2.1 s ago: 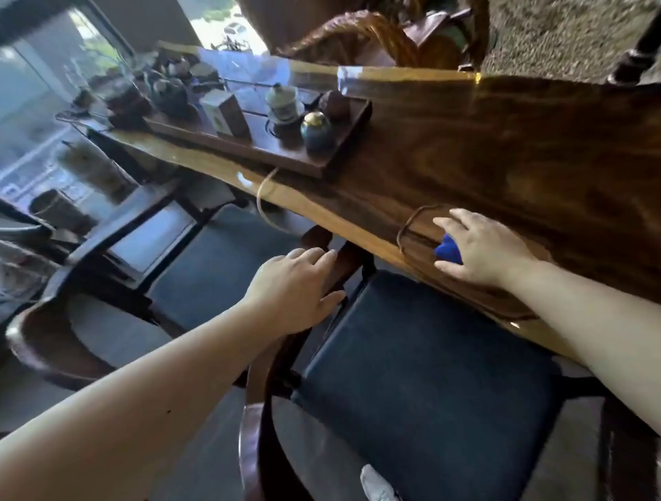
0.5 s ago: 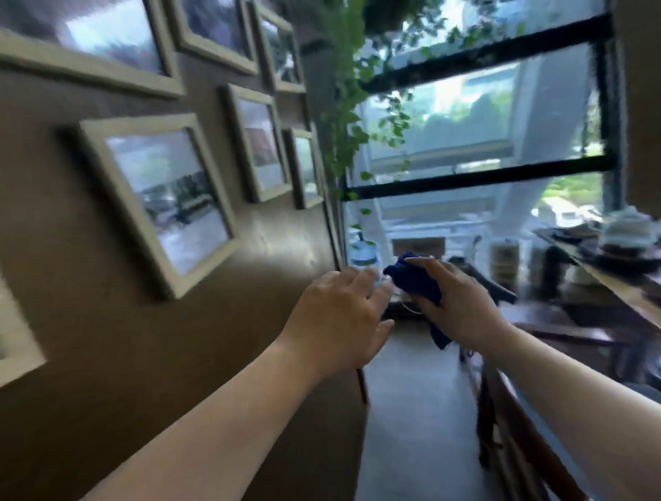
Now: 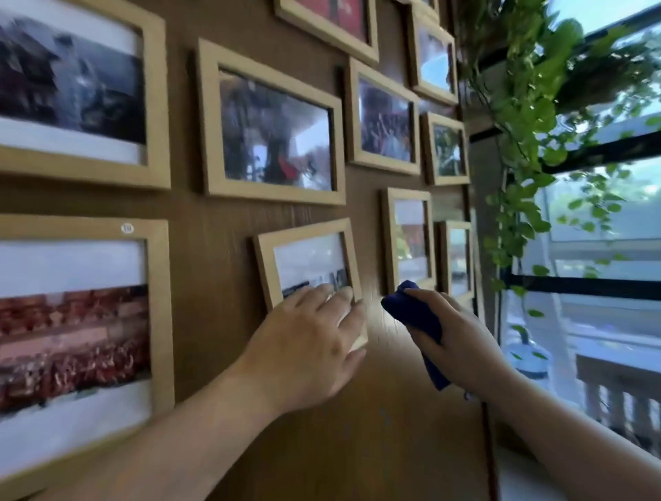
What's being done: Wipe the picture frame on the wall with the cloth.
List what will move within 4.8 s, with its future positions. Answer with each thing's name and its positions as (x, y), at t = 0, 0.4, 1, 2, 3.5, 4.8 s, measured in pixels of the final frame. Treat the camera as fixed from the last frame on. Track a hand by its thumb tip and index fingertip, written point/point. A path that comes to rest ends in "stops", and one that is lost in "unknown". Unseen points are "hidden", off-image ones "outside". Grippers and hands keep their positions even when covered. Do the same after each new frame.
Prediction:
blue cloth: (416, 320) (342, 182) (239, 108) (317, 154) (315, 262) (344, 282)
left hand: (360, 354)/(352, 306) (273, 189)/(266, 124) (232, 165)/(210, 69) (235, 169)/(211, 70) (293, 278)/(290, 206) (285, 281)/(291, 218)
right hand: (407, 325)/(405, 286) (334, 191)/(334, 152) (221, 110)/(225, 70) (315, 161)/(312, 135) (306, 269)/(303, 237) (341, 292)/(337, 269)

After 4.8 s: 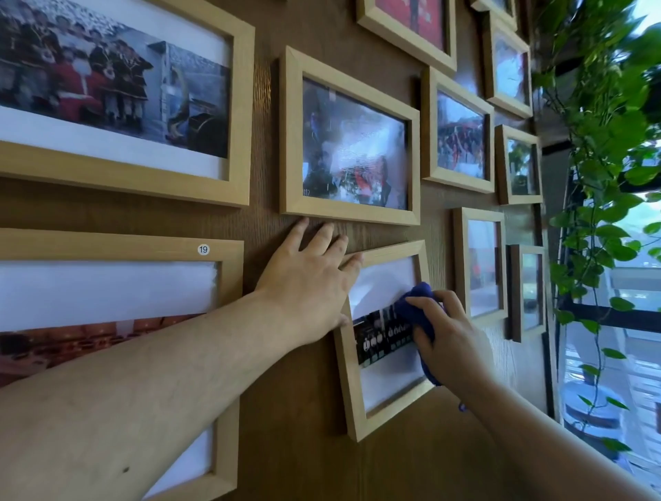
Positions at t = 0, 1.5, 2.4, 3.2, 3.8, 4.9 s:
blue cloth: (418, 315) (434, 357) (92, 275) (170, 314) (191, 336) (88, 472)
left hand: (358, 312)/(366, 241) (353, 313)/(366, 246) outside outside outside outside
right hand: (414, 326)/(410, 299) (447, 384)/(425, 362) (90, 307)/(67, 252) (162, 331)/(157, 287) (182, 351)/(174, 310) outside/(66, 489)

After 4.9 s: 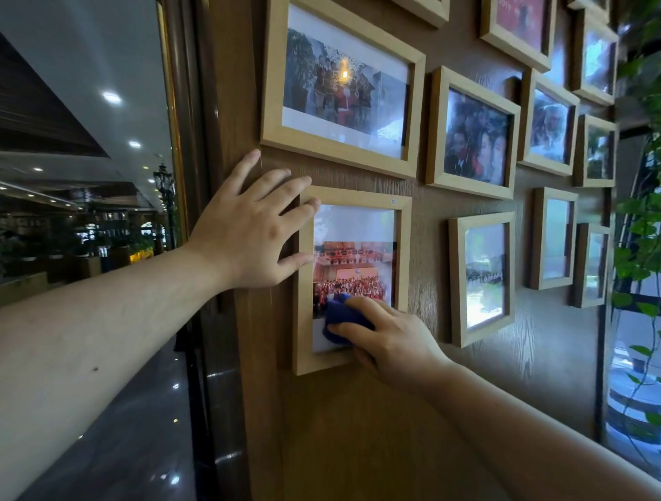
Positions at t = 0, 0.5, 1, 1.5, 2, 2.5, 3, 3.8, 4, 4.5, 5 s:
blue cloth: (346, 318) (401, 294) (394, 140) (303, 48) (383, 83) (305, 66) (389, 112) (405, 139) (443, 159) (529, 230) (660, 341)
left hand: (310, 255)/(307, 202) (314, 249)/(311, 196) (325, 154)/(314, 90) (317, 142)/(271, 56) (315, 144)/(271, 57) (316, 141)/(269, 56) (316, 142)/(266, 54) (315, 143)/(267, 56) (315, 142)/(270, 56) (442, 250)/(428, 185) (612, 354)/(587, 297)
right hand: (356, 346)/(338, 325) (396, 305)/(386, 280) (386, 145)/(390, 91) (289, 30)/outside (381, 95)/(375, 59) (310, 95)/(293, 51) (397, 133)/(383, 103) (421, 169)/(401, 143) (442, 169)/(420, 143) (529, 228)/(500, 207) outside/(630, 317)

